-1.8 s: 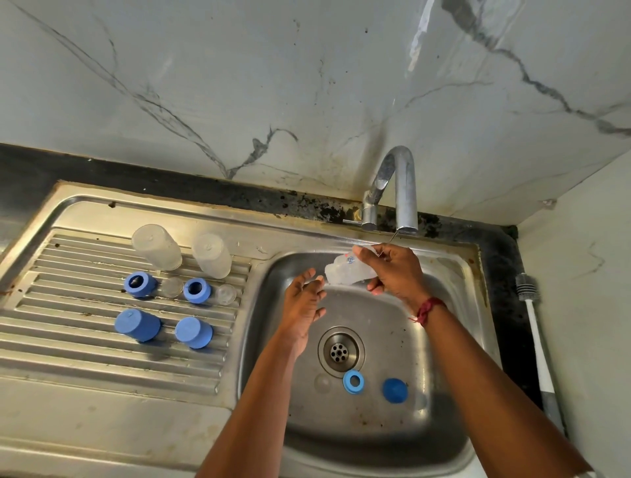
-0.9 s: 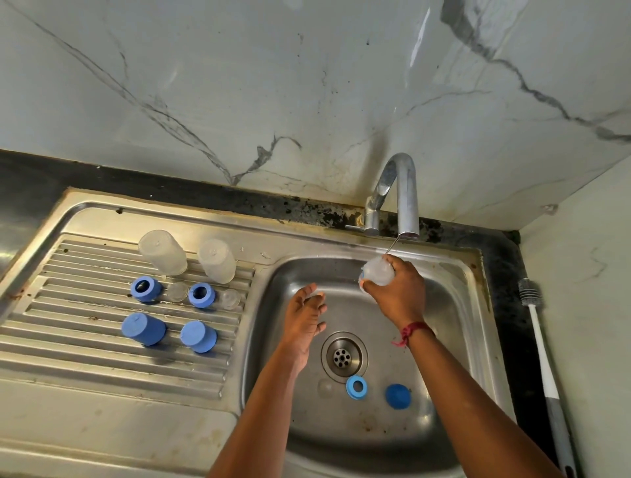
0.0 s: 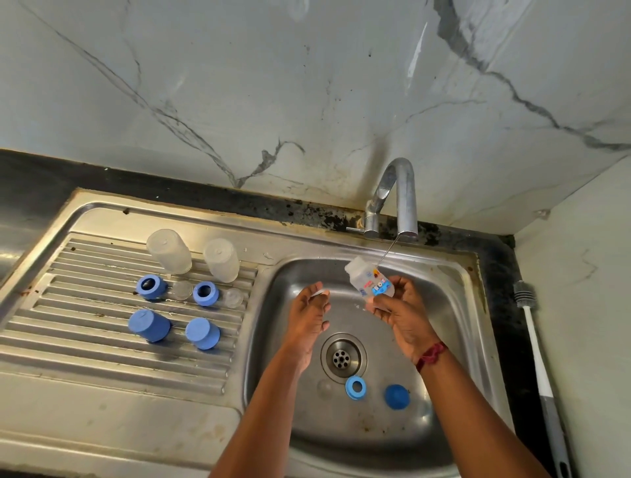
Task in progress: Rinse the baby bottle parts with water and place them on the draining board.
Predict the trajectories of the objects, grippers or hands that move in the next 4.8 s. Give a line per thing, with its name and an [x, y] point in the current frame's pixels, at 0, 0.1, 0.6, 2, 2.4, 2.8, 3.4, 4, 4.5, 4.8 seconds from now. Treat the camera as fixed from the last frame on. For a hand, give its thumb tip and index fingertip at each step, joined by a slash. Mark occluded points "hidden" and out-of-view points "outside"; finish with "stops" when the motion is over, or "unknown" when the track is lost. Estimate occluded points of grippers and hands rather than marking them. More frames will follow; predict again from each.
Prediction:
clear baby bottle with colorful print: [370, 280] [367, 284] [367, 319] [341, 350] [259, 308] [143, 250] [102, 237] [97, 245] stops
left hand: [328, 292]/[323, 284] [326, 293]/[323, 286] [320, 311]/[317, 301] [304, 364]/[303, 350] [202, 337]/[206, 323] [78, 289]/[76, 277] [23, 281]/[22, 274] [47, 286]/[42, 279] [49, 286]/[47, 280] [47, 283]/[41, 276]
right hand: [369, 303]/[383, 284] [367, 312]/[379, 279] [361, 347]/[372, 312] [358, 347]/[355, 339] [273, 311]/[281, 288] [149, 254]/[163, 220] [92, 251]/[93, 214] [88, 255]/[87, 221] [90, 255]/[87, 216] [93, 255]/[89, 213]

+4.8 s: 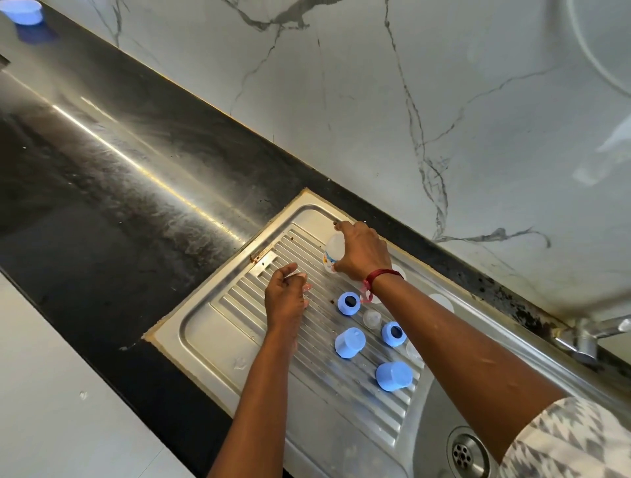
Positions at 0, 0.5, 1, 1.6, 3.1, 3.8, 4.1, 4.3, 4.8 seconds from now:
clear silicone bottle nipple: hidden hidden hidden hidden [553, 400] [545, 397] [546, 402] [546, 407] [571, 399]
left hand: [301, 271]/[298, 264] [353, 258]/[349, 247] [550, 415]/[544, 399] [510, 448]/[501, 436] [512, 385]/[505, 386] [511, 405]/[505, 400] [524, 404]/[515, 397] [527, 404]/[516, 397] [515, 407]/[509, 401]
right hand: [330, 261]/[339, 224] [378, 260]/[383, 248] [518, 431]/[515, 428] outside/[460, 462] [540, 406]/[554, 391] [543, 404]/[551, 390] [546, 410]/[549, 391] [551, 408]/[542, 394] [569, 399]/[572, 391]

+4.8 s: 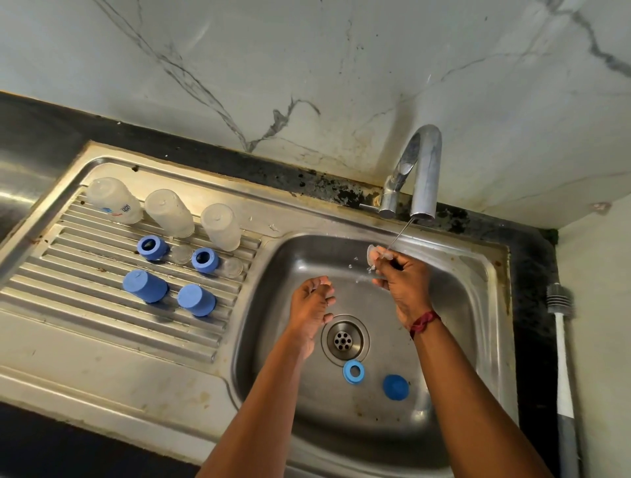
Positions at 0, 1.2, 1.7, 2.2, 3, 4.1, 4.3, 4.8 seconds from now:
clear silicone bottle nipple: [375, 256] [378, 257] [378, 255] [368, 302] [326, 309] [100, 239] [109, 242] [117, 242]
left hand: [330, 284]/[331, 281] [324, 291]/[326, 288] [316, 294]/[318, 293] [313, 311]/[311, 302] [278, 315]/[282, 311] outside/[4, 251] [5, 252]/[9, 248] [19, 252]/[23, 250]
right hand: [373, 258]/[374, 249] [377, 254]/[376, 248] [378, 258]/[384, 250] [371, 314]/[368, 299] [333, 330]/[335, 316] [79, 231]/[81, 218] [84, 233]/[89, 221] [93, 232]/[103, 224]

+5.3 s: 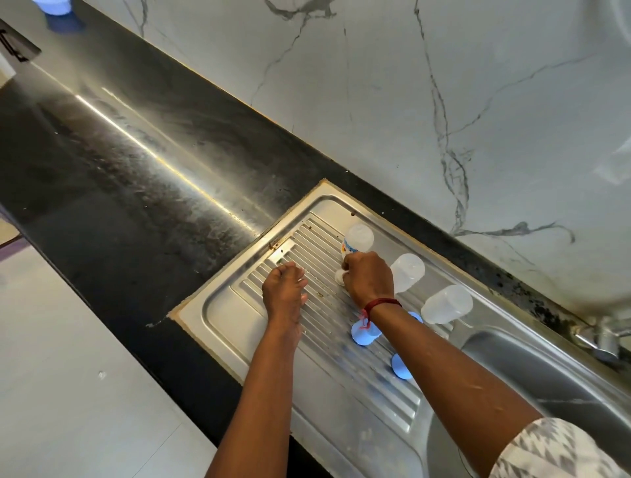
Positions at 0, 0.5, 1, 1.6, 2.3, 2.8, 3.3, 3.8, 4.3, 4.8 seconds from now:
light blue screw ring: outside outside outside outside outside [571, 396] [588, 392] [589, 399] [581, 406] [585, 399]
left hand: [294, 263]/[299, 264] [313, 255]/[320, 255] [456, 311]/[455, 301] [557, 425]/[558, 427] [509, 435]/[503, 426] [526, 403]/[526, 400] [543, 395]/[539, 391] [527, 395]/[528, 393] [513, 394]/[512, 392] [509, 397]/[508, 394]
right hand: [342, 268]/[347, 262] [364, 261]/[366, 255] [455, 318]/[455, 319] [556, 445]/[558, 450] outside/[488, 474] [565, 403]/[573, 385] [600, 397]/[589, 385] [581, 413]/[593, 379] [574, 415]/[595, 393] [578, 407]/[600, 389]

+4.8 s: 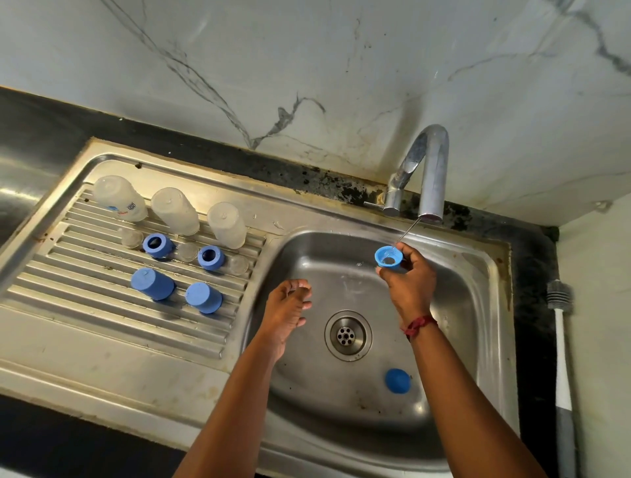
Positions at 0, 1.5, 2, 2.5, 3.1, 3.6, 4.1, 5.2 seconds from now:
light blue screw ring: [388, 257] [376, 256] [378, 252] [387, 250] [383, 242] [386, 248] [389, 254] [389, 290]
left hand: [309, 287]/[311, 284] [343, 264]/[342, 257] [375, 248]/[375, 248] [376, 249]/[381, 245] [391, 250]/[382, 246] [381, 234]/[390, 259] [394, 266]/[390, 247] [362, 285]/[362, 273]
right hand: [377, 268]/[395, 244] [360, 269]/[383, 246] [381, 269]/[384, 237] [391, 253]/[389, 238] [399, 245]/[389, 237] [378, 252]/[387, 240] [384, 272]/[389, 245] [383, 296]/[390, 276]

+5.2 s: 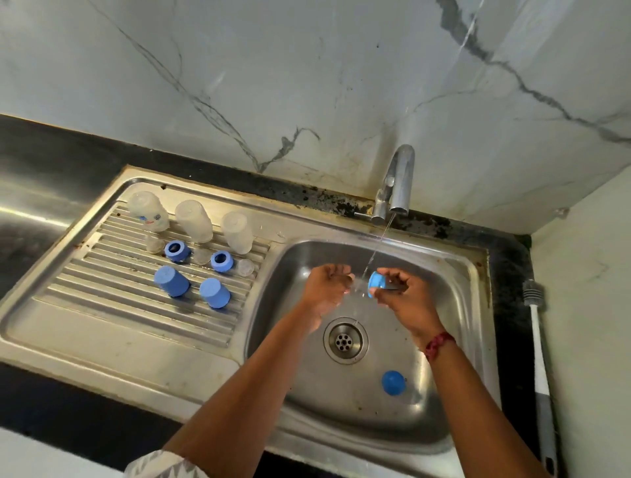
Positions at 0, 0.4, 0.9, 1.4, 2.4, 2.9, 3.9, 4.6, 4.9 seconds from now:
light blue screw ring: [376, 284] [356, 318] [266, 284] [129, 244] [118, 239] [128, 237] stops
blue bottle cap: [393, 382] [393, 382] [393, 382] [393, 382] [393, 382] [393, 382] [393, 382] [384, 378] [373, 311]
left hand: [352, 280]/[352, 270] [318, 321]/[319, 310] [222, 277]/[226, 272] [55, 264]/[63, 261] [47, 239]/[49, 235] [59, 219]/[72, 218] [328, 326]/[333, 328] [344, 329]/[346, 334] [356, 309]/[356, 319]
right hand: [370, 288]/[376, 272] [353, 332]/[356, 312] [263, 293]/[262, 275] [117, 256]/[110, 232] [109, 237]/[107, 222] [98, 227]/[103, 212] [392, 367]/[382, 354] [385, 372]/[390, 361] [364, 321]/[382, 306]

